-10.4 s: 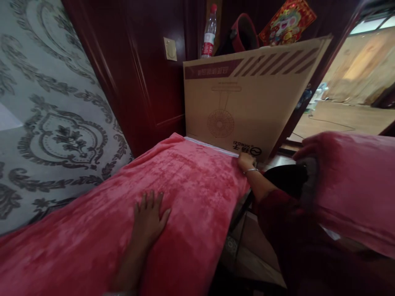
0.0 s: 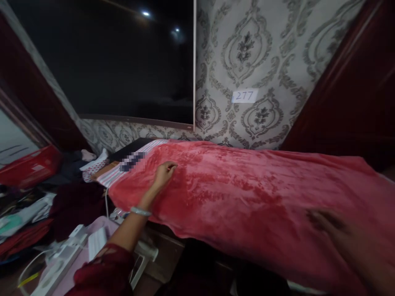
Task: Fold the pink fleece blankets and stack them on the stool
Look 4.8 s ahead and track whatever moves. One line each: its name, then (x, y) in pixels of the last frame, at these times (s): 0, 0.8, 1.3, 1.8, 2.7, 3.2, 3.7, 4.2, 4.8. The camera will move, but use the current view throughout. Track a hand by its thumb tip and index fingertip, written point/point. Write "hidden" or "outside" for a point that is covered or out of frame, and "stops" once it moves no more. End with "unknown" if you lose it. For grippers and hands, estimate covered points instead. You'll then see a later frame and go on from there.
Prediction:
pink fleece blanket: (247, 193) (253, 193) (245, 190) (247, 193) (248, 189) (252, 189) (242, 192) (223, 179) (225, 177)
left hand: (175, 167)/(177, 167) (200, 166)/(200, 168) (200, 157)/(201, 160) (202, 157)/(201, 159) (190, 157)/(192, 160) (177, 156)/(180, 160) (201, 155)/(199, 157) (229, 166)/(228, 168) (229, 164)/(227, 167)
right hand: (309, 206)/(308, 210) (242, 172)/(242, 173) (238, 175)/(237, 168) (247, 167)/(244, 168) (241, 174)/(245, 180) (242, 171)/(244, 178) (239, 170)/(242, 174) (241, 167)/(242, 169) (312, 180)/(307, 180)

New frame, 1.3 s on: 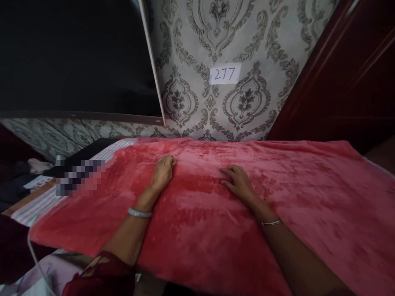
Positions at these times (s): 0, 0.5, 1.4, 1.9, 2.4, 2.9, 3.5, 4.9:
pink fleece blanket: (231, 197) (234, 201) (234, 196) (239, 197) (228, 200) (204, 186) (206, 182) (216, 182)
left hand: (172, 163)/(174, 166) (174, 163)/(175, 164) (158, 165)/(162, 167) (141, 165)/(146, 170) (173, 160)/(171, 162) (210, 170)/(209, 173) (209, 168)/(207, 171) (205, 166)/(201, 168)
right hand: (222, 180)/(220, 170) (232, 170)/(228, 172) (225, 180)/(230, 185) (226, 176)/(229, 183) (223, 174)/(226, 179) (224, 170)/(226, 172) (304, 177)/(299, 177) (309, 173)/(309, 182)

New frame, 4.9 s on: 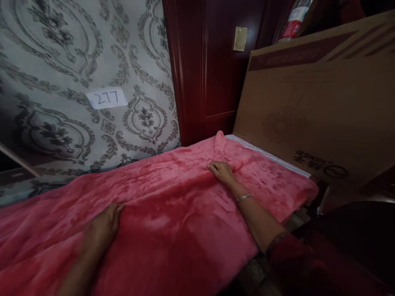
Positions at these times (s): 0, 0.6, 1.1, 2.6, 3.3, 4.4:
pink fleece blanket: (145, 214) (142, 212) (137, 231) (136, 248) (162, 248) (155, 257)
left hand: (120, 207)/(121, 210) (128, 215)/(126, 213) (119, 212)/(123, 207) (128, 256)/(129, 257) (130, 280)/(137, 264) outside
right hand: (207, 166)/(210, 172) (204, 173)/(213, 177) (216, 173)/(219, 176) (204, 212)/(206, 213) (214, 225)/(215, 228) (225, 219)/(224, 218)

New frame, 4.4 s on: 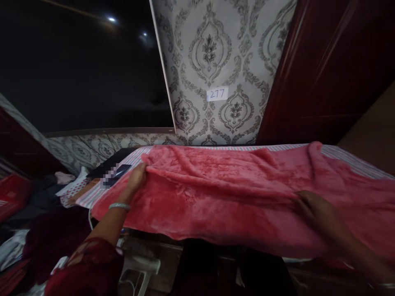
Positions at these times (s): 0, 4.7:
pink fleece blanket: (231, 191) (226, 181)
left hand: (144, 171)/(150, 169) (144, 188)/(140, 189)
right hand: (295, 199)/(293, 200) (236, 207)/(231, 206)

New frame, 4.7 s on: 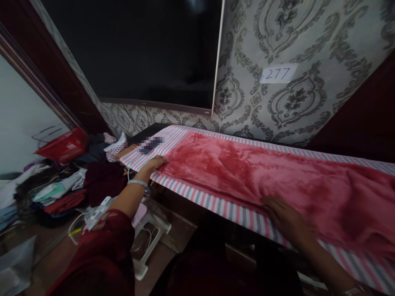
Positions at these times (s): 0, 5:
left hand: (173, 161)/(169, 161) (161, 162)/(155, 165)
right hand: (268, 206)/(260, 203) (288, 210)/(279, 204)

